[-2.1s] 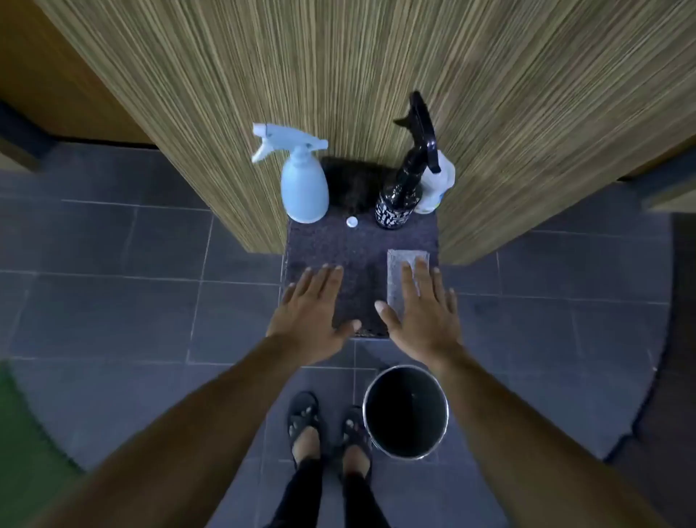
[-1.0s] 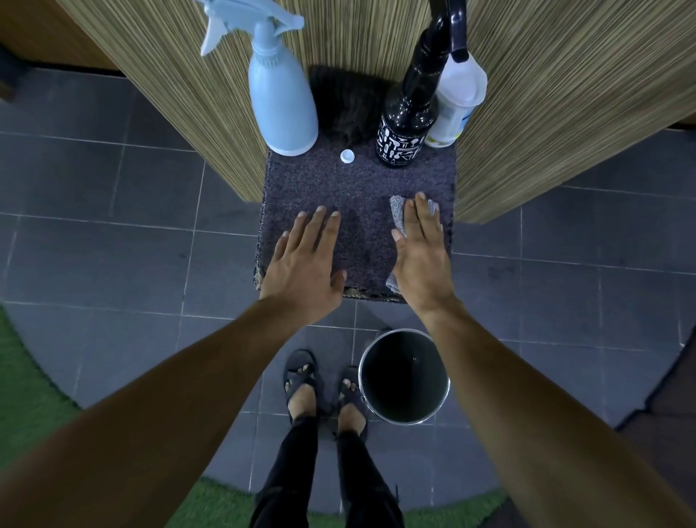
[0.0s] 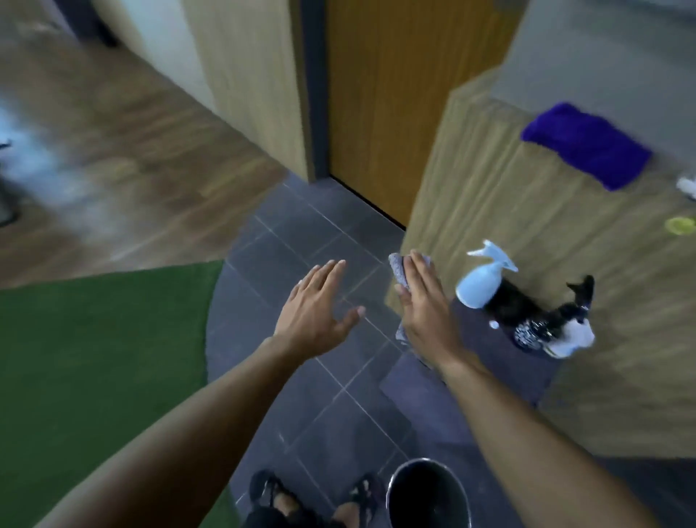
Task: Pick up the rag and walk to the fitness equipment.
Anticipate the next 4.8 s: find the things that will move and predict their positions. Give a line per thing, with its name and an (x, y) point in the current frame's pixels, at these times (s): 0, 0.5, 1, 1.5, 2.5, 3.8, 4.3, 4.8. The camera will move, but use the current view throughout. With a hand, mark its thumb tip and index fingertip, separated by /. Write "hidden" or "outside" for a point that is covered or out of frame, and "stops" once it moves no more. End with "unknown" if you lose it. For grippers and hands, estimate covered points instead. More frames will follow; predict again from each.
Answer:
folded grey rag: (411, 298) (1, 369) outside outside hidden hidden hidden hidden
left hand: (364, 304)/(341, 254) outside outside unknown
right hand: (398, 283)/(403, 261) (21, 358)/(17, 327) outside unknown

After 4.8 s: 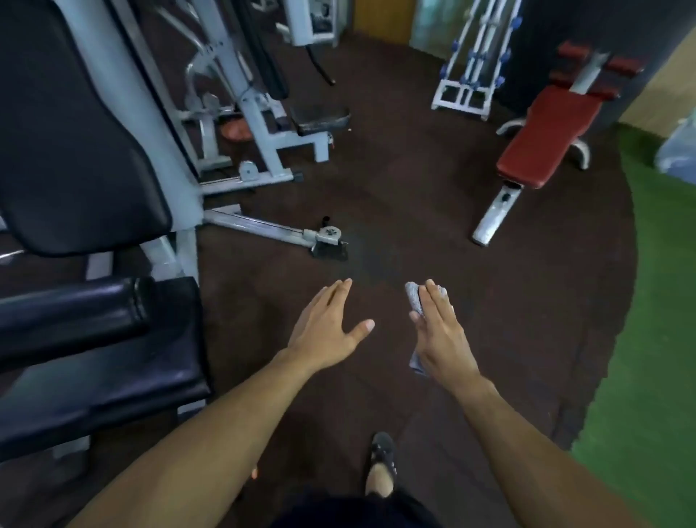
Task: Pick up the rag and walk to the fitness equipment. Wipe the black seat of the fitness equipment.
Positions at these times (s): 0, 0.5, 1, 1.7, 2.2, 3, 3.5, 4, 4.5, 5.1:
folded grey rag: (424, 326) (350, 219) (246, 172) (167, 219) (162, 285) (136, 303) (149, 296) (165, 294) (175, 298) (175, 302)
left hand: (370, 318)/(345, 275) (312, 226)/(280, 211) (220, 182)/(185, 183) (157, 234)/(120, 256) (150, 314)/(122, 332) (137, 328)/(104, 346) (133, 332)/(103, 347) stops
right hand: (413, 317)/(419, 293) (341, 214)/(337, 197) (233, 169)/(225, 159) (154, 220)/(139, 225) (153, 289)/(137, 290) (128, 308)/(109, 309) (142, 297)/(121, 302) (158, 296)/(137, 300) (173, 301)/(150, 307) (174, 306)/(152, 310)

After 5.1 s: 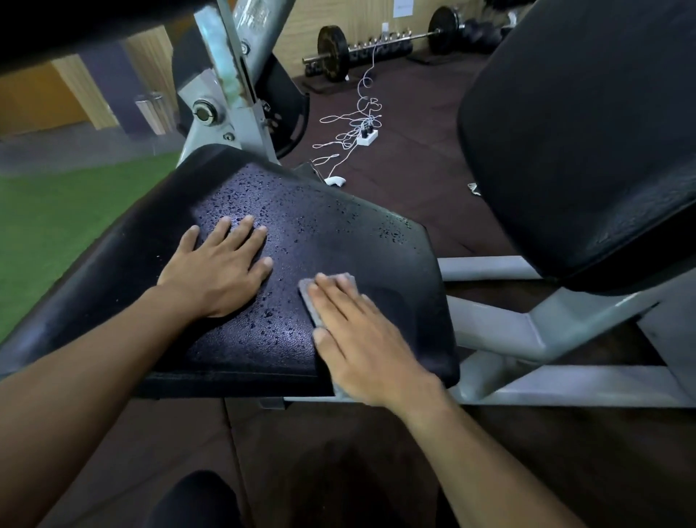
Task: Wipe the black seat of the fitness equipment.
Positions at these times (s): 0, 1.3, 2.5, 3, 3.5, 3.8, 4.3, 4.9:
folded grey rag: (337, 329) (368, 278) (317, 231) (303, 222) (354, 238) (290, 294) (250, 306) (276, 288)
left hand: (269, 256)/(263, 220) (273, 250)/(267, 214) (273, 248)/(266, 210) (271, 248)/(262, 211) (218, 252)/(212, 214) (215, 248)/(210, 212) (211, 250)/(208, 213) (210, 252)/(208, 216)
right hand: (317, 326)/(310, 279) (353, 268)/(349, 232) (301, 226)/(292, 197) (288, 214)/(286, 188) (337, 225)/(340, 202) (280, 288)/(265, 249) (226, 297)/(223, 249) (257, 277)/(265, 241)

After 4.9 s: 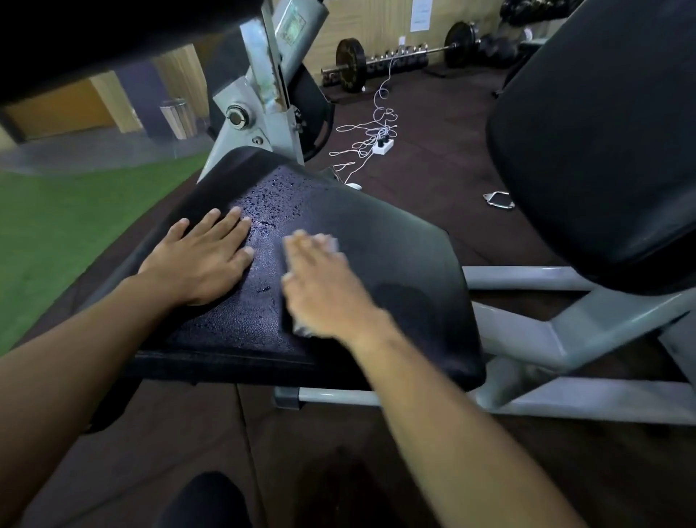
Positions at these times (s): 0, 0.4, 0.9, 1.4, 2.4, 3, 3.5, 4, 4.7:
folded grey rag: (312, 282) (343, 287) (329, 291) (287, 262) (287, 185) (295, 186) (294, 187) (314, 219) (279, 230)
left hand: (250, 246)/(247, 212) (250, 243)/(246, 211) (245, 242)/(246, 211) (267, 232)/(262, 205) (302, 176)/(295, 158) (311, 180)/(307, 161) (311, 179)/(309, 158) (330, 212)/(332, 186) (294, 222)/(288, 190)
right hand: (294, 271)/(300, 238) (325, 270)/(329, 240) (310, 274)/(316, 238) (339, 226)/(346, 204) (360, 234)/(363, 210) (356, 235)/(363, 212) (357, 236)/(362, 213) (357, 236)/(363, 213) (352, 244)/(351, 221)

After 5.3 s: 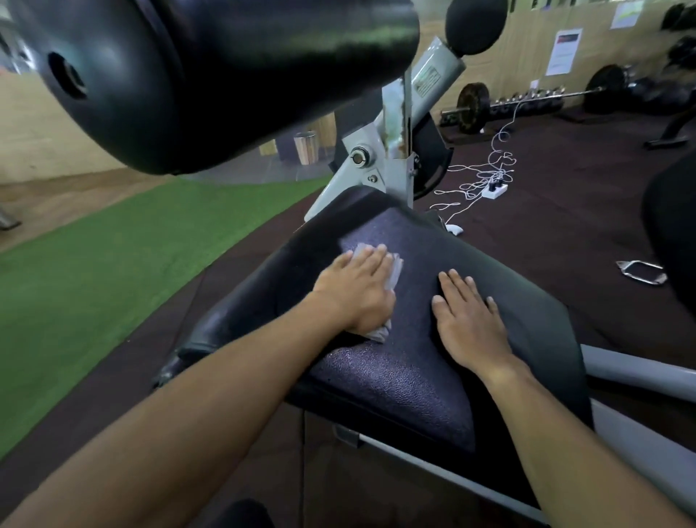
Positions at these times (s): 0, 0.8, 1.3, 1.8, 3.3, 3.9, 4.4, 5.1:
folded grey rag: (371, 292) (277, 299) (259, 301) (260, 297) (303, 261) (333, 225) (359, 204) (395, 310)
left hand: (389, 285)/(389, 249) (296, 294)/(291, 253) (278, 286)/(274, 249) (281, 279)/(279, 243) (324, 252)/(315, 219) (349, 219)/(344, 196) (377, 197)/(373, 184) (420, 294)/(416, 265)
right hand: (439, 296)/(443, 270) (410, 301)/(409, 272) (409, 306)/(408, 277) (408, 307)/(407, 276) (411, 306)/(408, 271) (412, 303)/(407, 269) (413, 301)/(408, 265) (436, 273)/(435, 258)

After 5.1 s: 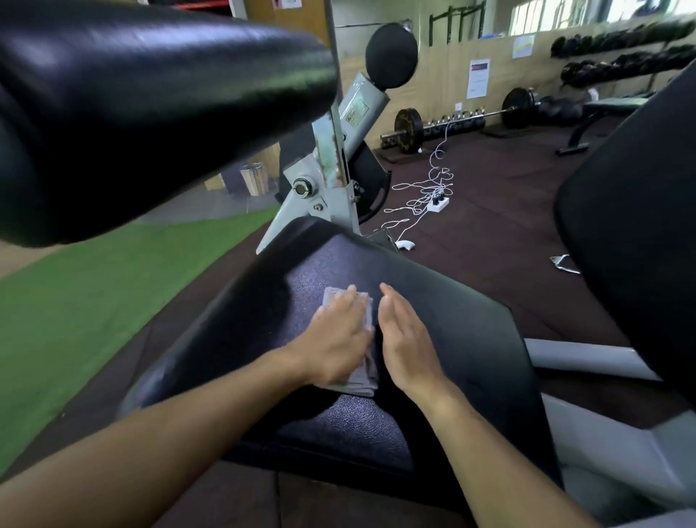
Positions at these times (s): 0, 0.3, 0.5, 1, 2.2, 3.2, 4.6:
folded grey rag: (349, 340) (342, 339) (432, 361) (383, 370) (481, 364) (479, 372) hidden
left hand: (371, 321)/(364, 291) (314, 308)/(309, 275) (319, 314)/(314, 282) stops
right hand: (383, 298)/(381, 282) (326, 323)/(332, 289) (419, 344)/(421, 312) (360, 359)/(358, 316) (446, 343)/(463, 309) (467, 348)/(468, 323) unknown

